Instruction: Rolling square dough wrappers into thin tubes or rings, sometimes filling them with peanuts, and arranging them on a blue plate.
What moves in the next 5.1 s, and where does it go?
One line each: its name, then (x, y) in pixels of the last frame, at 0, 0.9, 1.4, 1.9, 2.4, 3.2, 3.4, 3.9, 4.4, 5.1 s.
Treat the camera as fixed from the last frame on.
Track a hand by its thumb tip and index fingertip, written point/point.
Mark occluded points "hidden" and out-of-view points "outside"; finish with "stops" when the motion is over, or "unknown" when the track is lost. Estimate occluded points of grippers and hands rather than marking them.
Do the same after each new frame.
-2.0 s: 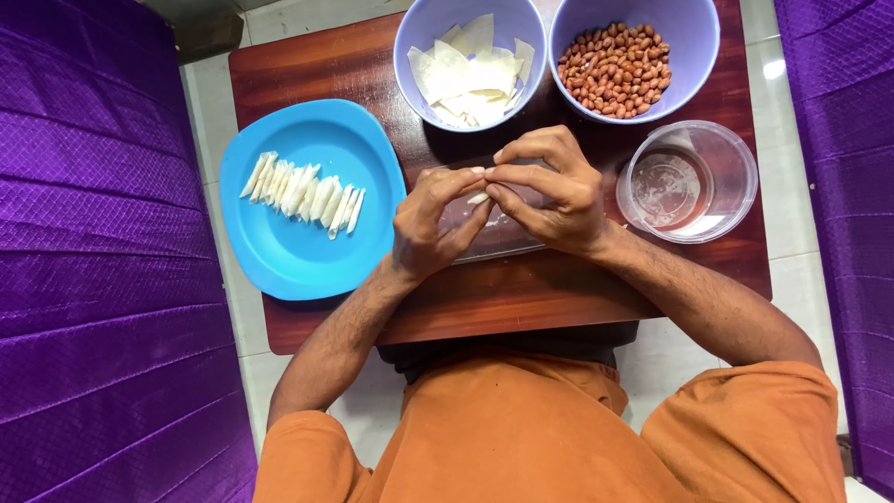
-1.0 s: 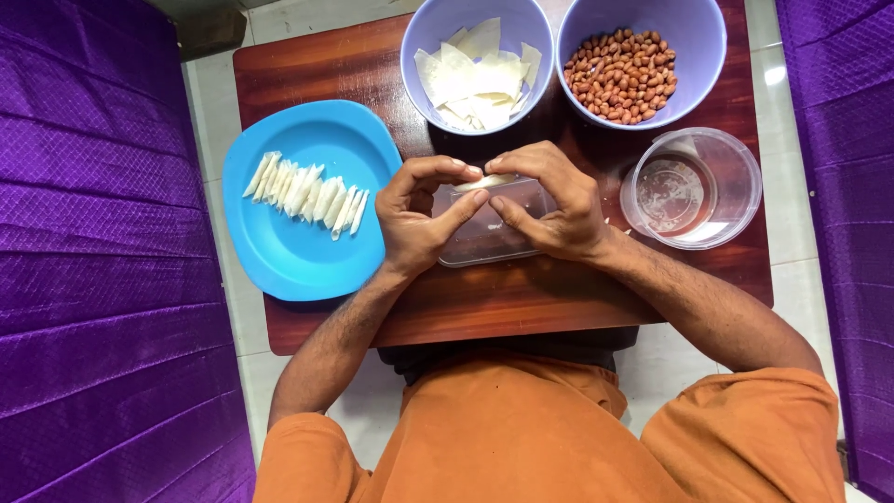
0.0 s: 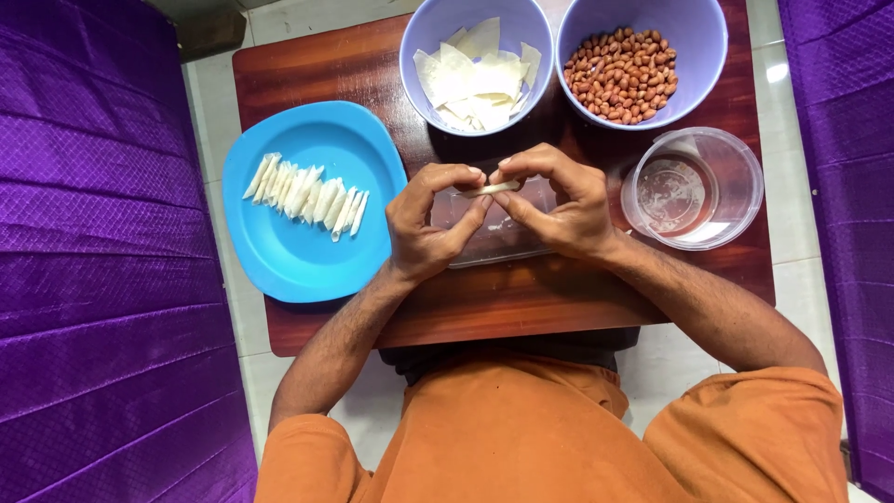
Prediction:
rolled white dough tube: (489, 189) (484, 191) (489, 186) (490, 186) (482, 183) (493, 184) (492, 183) (453, 224) (319, 259) (322, 230)
left hand: (487, 193)/(477, 176) (486, 194)/(468, 172) (489, 193)/(473, 171) (491, 192)/(478, 165) (480, 187)/(471, 164) (492, 190)/(463, 156) (491, 193)/(476, 173) (334, 231)/(327, 225) (323, 259)/(316, 258) (362, 229)/(352, 222)
right hand: (491, 192)/(499, 168) (495, 197)/(499, 171) (493, 189)/(500, 162) (500, 186)/(518, 137) (499, 196)/(512, 146) (498, 190)/(495, 161) (508, 179)/(505, 163) (481, 202)/(473, 189) (367, 225)/(356, 218) (362, 203)/(357, 197)

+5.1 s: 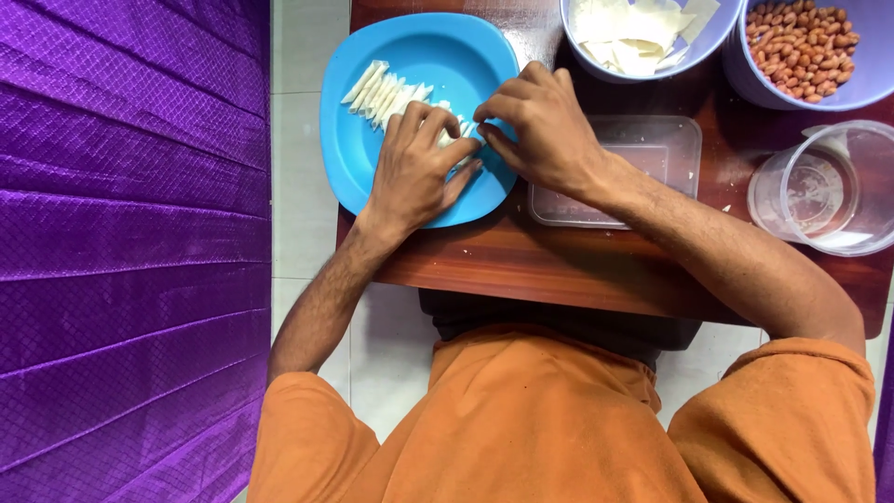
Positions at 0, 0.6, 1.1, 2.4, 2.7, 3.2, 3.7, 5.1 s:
rolled white dough tube: (472, 134) (539, 186) stops
left hand: (477, 155)/(470, 145) (463, 136)/(453, 128) (470, 137)/(456, 138) (609, 43)/outside (594, 54)/(615, 8) (618, 17)/(623, 12) (614, 15)/outside (628, 6)/outside
right hand: (485, 127)/(483, 120) (508, 134)/(505, 123) (608, 143)/(607, 132) (681, 0)/outside outside (738, 9)/outside (685, 38)/outside outside

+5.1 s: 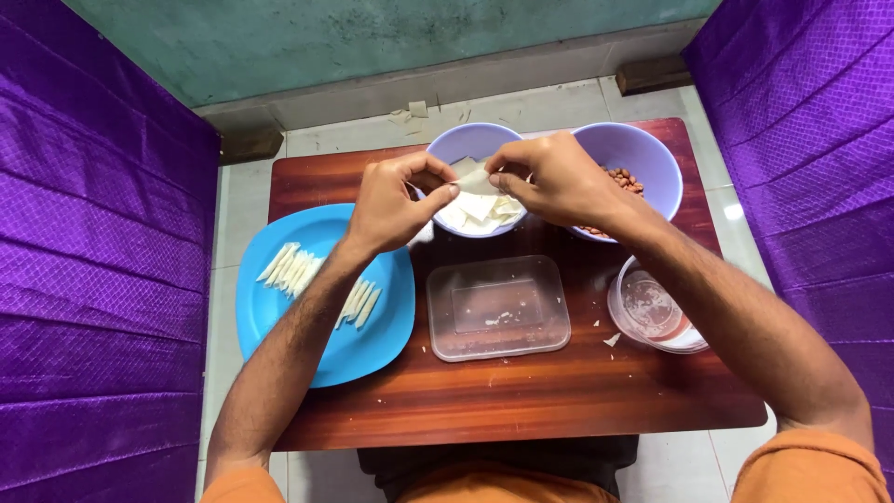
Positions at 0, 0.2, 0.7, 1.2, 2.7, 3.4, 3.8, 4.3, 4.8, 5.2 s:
square white dough wrapper: (474, 179) (481, 178) (460, 173) (464, 165) (467, 159) (498, 248) (501, 252) (484, 258) (480, 251) (505, 263)
left hand: (450, 194)/(453, 183) (437, 186)/(429, 185) (455, 193)/(447, 166) (454, 176)/(456, 152) (457, 172)/(451, 152) (487, 252)/(470, 223) (478, 289)/(461, 237) (506, 355)/(495, 255) (502, 337)/(482, 243) (507, 340)/(502, 260)
right hand: (501, 181)/(491, 174) (500, 187)/(489, 173) (486, 175)/(491, 173) (508, 169)/(483, 163) (483, 165)/(478, 162) (531, 258)/(512, 242) (519, 316)/(518, 258) (495, 363)/(490, 273) (491, 348)/(490, 264) (502, 303)/(510, 254)

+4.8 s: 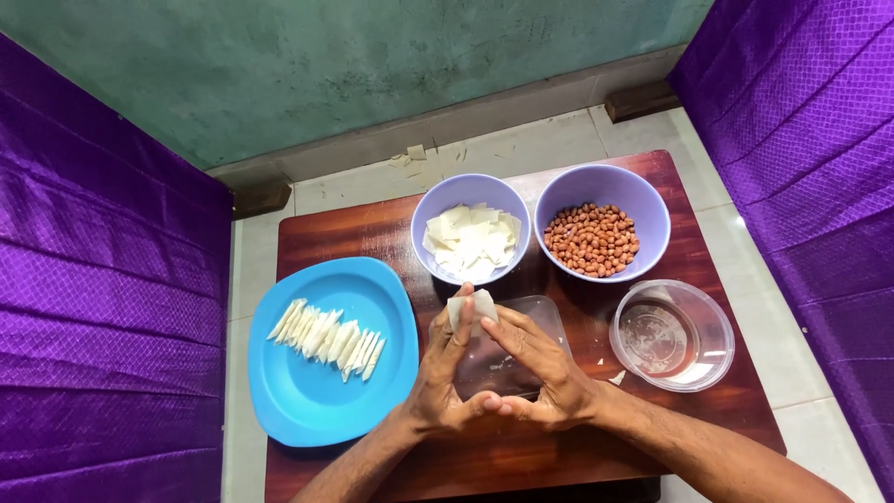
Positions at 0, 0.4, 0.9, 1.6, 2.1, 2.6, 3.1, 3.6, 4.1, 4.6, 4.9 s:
square white dough wrapper: (472, 309) (498, 319) (499, 321) (499, 344) (497, 341) (494, 339) (487, 341) (487, 346) (503, 345) (519, 370) (516, 372)
left hand: (501, 395)/(473, 302) (506, 399)/(495, 319) (500, 376)/(497, 323) (488, 349)/(483, 344) (487, 351)/(484, 343) (493, 360)/(485, 338) (471, 336)/(469, 330) (477, 343)/(470, 326) (490, 359)/(481, 314) (520, 383)/(504, 353) (515, 379)/(510, 366)
right hand: (492, 403)/(483, 322) (499, 355)/(502, 307) (500, 333)/(496, 319) (498, 356)/(500, 355) (496, 346)/(492, 343) (499, 336)/(492, 332) (498, 335)/(490, 325) (496, 341)/(487, 326) (503, 336)/(492, 307) (507, 330)/(498, 309) (501, 341)/(492, 321)

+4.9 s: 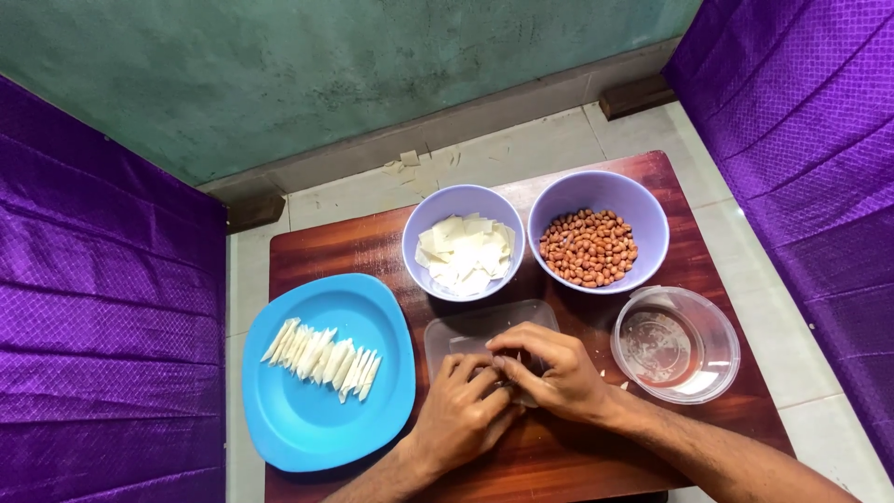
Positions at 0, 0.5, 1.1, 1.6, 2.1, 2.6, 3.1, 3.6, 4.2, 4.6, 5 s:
square white dough wrapper: (520, 395) (489, 351) (497, 371) (495, 373) (482, 354) (479, 339) (484, 345) (491, 351) (486, 351) (493, 349) (500, 359)
left hand: (519, 403)/(513, 390) (476, 360)/(480, 355) (492, 370)/(490, 371) (492, 370)/(492, 371) (479, 358)/(483, 349) (472, 355)/(470, 336) (478, 361)/(469, 331) (486, 366)/(474, 332) (475, 365)/(463, 332) (482, 364)/(458, 330) (490, 371)/(464, 337)
right hand: (503, 365)/(492, 345) (500, 385)/(492, 347) (502, 367)/(494, 362) (501, 363)/(492, 362) (500, 349)/(489, 346) (501, 366)/(488, 348) (508, 356)/(495, 332) (510, 350)/(512, 314) (514, 366)/(503, 356) (511, 362)/(508, 327) (502, 369)/(497, 359)

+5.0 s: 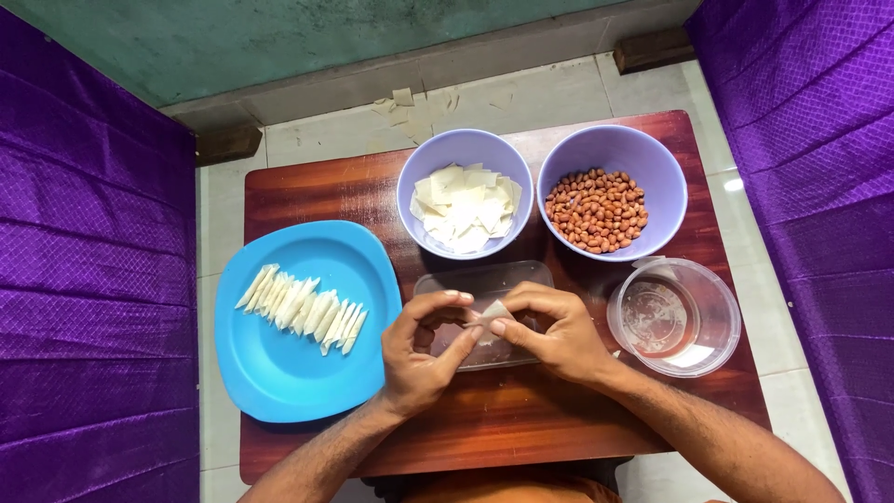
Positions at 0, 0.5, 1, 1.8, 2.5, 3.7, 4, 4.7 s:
square white dough wrapper: (490, 317) (488, 306) (490, 300) (489, 314) (494, 307) (488, 293) (482, 291) (487, 297)
left hand: (479, 329)/(455, 293) (480, 325)/(480, 314) (489, 337)/(480, 299) (475, 324)/(468, 311) (474, 323)/(467, 308) (484, 328)/(461, 276) (470, 317)/(444, 274) (489, 330)/(489, 319)
right hand: (492, 328)/(487, 317) (498, 327)/(496, 315) (506, 319)/(502, 305) (501, 317)/(490, 293) (507, 318)/(509, 259) (503, 313)/(502, 267) (505, 313)/(502, 267) (499, 313)/(497, 273)

